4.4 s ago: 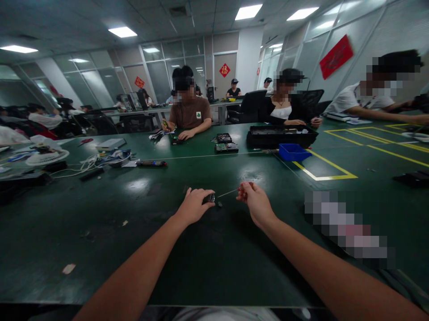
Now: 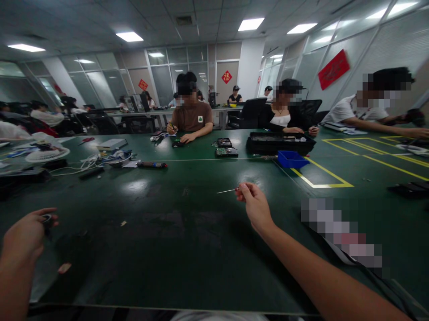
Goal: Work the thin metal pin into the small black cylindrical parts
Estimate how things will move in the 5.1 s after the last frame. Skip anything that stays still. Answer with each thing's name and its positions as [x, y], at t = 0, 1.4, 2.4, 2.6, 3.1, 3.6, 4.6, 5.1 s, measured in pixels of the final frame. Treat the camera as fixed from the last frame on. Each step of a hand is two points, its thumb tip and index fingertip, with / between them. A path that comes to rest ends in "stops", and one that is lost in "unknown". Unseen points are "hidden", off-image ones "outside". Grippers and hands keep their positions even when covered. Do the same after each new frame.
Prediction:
thin metal pin tool with red handle: [231, 190] [225, 193] [225, 197] [225, 197] [226, 197] [226, 199] [227, 200] [227, 196]
small black cylinder with silver rim: [46, 220] [206, 199] [207, 200] stops
left hand: [55, 215]/[55, 213] [208, 204]/[212, 194] [210, 206]/[213, 194] stops
right hand: [241, 184]/[238, 186] [235, 189]/[231, 189] [231, 190]/[235, 203] [231, 190]/[235, 203] [232, 192]/[230, 198] [232, 193]/[229, 192] [233, 191]/[230, 194] [233, 190]/[233, 192]

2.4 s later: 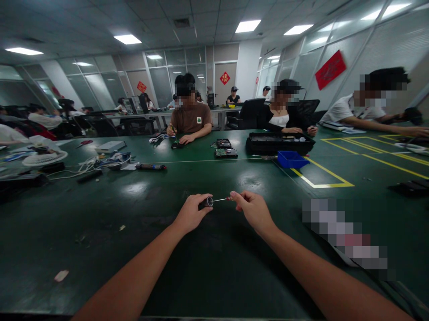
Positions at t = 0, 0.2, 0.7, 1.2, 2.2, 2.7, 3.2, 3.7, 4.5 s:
thin metal pin tool with red handle: [225, 199] [225, 199] [226, 199] [226, 201] [227, 202] [227, 198] [231, 197] [240, 182] [238, 184]
small black cylinder with silver rim: [207, 202] [207, 202] [207, 202] [208, 204] [209, 204] [209, 204] [208, 201] [212, 203] [217, 200]
small round black cap: hidden hidden hidden hidden hidden hidden [224, 211] [224, 211] [223, 201]
left hand: [211, 208]/[213, 196] [211, 208]/[213, 196] [211, 208]/[213, 196] [211, 209]/[214, 198] [212, 210]/[215, 198] [212, 209]/[214, 197] [212, 207]/[213, 197] [220, 210]/[218, 197] [228, 207]/[226, 203]
right hand: [231, 192]/[236, 205] [231, 192]/[236, 205] [232, 194]/[231, 200] [232, 195]/[229, 194] [233, 193]/[230, 195] [234, 192]/[233, 193] [242, 187]/[240, 192] [247, 183]/[244, 179] [245, 183]/[242, 181]

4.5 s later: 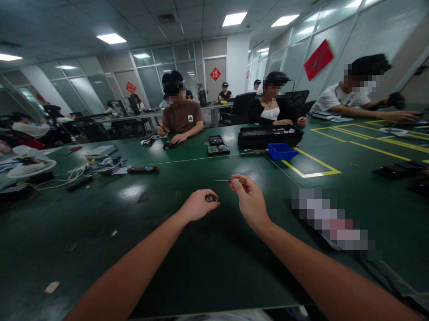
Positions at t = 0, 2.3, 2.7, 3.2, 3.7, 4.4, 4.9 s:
thin metal pin tool with red handle: [227, 180] [224, 185] [224, 185] [223, 185] [219, 193] [221, 209] [216, 194]
small black cylinder with silver rim: [208, 198] hidden hidden hidden [67, 222] [200, 199] [199, 201]
right hand: [234, 179]/[231, 177] [230, 182]/[228, 181] [230, 182]/[228, 180] [230, 182]/[227, 181] [226, 184]/[224, 188] [220, 190]/[224, 200] [226, 187]/[223, 189]

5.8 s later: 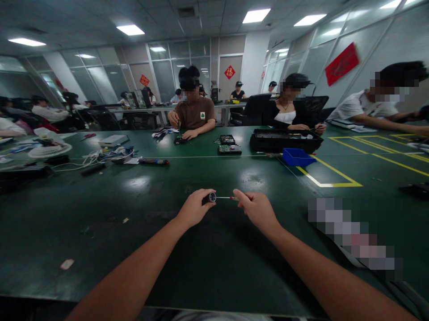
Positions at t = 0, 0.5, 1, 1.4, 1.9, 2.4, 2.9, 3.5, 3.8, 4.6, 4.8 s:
right hand: [234, 190]/[239, 207] [232, 197]/[230, 198] [232, 197]/[229, 195] [234, 193]/[230, 195] [236, 192]/[233, 191] [240, 186]/[239, 193] [240, 187]/[238, 192] [237, 193]/[235, 195] stops

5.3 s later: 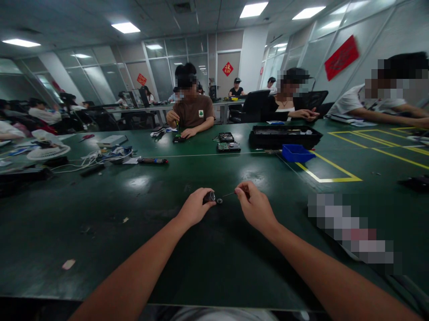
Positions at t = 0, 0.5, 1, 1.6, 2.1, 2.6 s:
thin metal pin tool with red handle: [231, 193] [233, 186] stops
small black cylinder with silver rim: [209, 197] [213, 198] [211, 195] [209, 192] [214, 200] [193, 181]
left hand: [214, 202]/[215, 193] [220, 204]/[218, 195] [223, 198]/[218, 194] [214, 197]/[216, 192] [220, 204]/[219, 199] [204, 181]/[203, 177]

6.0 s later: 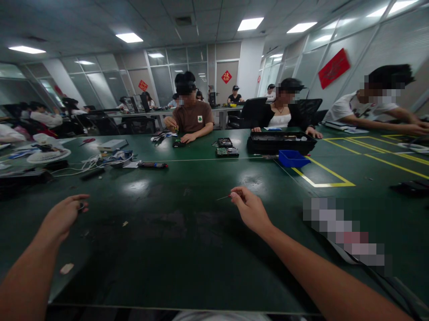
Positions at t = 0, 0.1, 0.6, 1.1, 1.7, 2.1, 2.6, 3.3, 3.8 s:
small black cylinder with silver rim: [80, 206] [99, 199] [197, 189] [204, 199] [207, 201] stops
left hand: [86, 207]/[91, 198] [103, 199]/[109, 191] [198, 197]/[202, 183] [206, 205]/[210, 196] [210, 207]/[214, 196] [210, 207]/[214, 197] stops
right hand: [233, 193]/[230, 193] [232, 193]/[229, 195] [229, 196]/[227, 197] [235, 192]/[231, 192] [230, 195]/[231, 202] [231, 197]/[227, 201] [233, 195]/[229, 197] [241, 187]/[239, 192] [233, 192]/[230, 195]

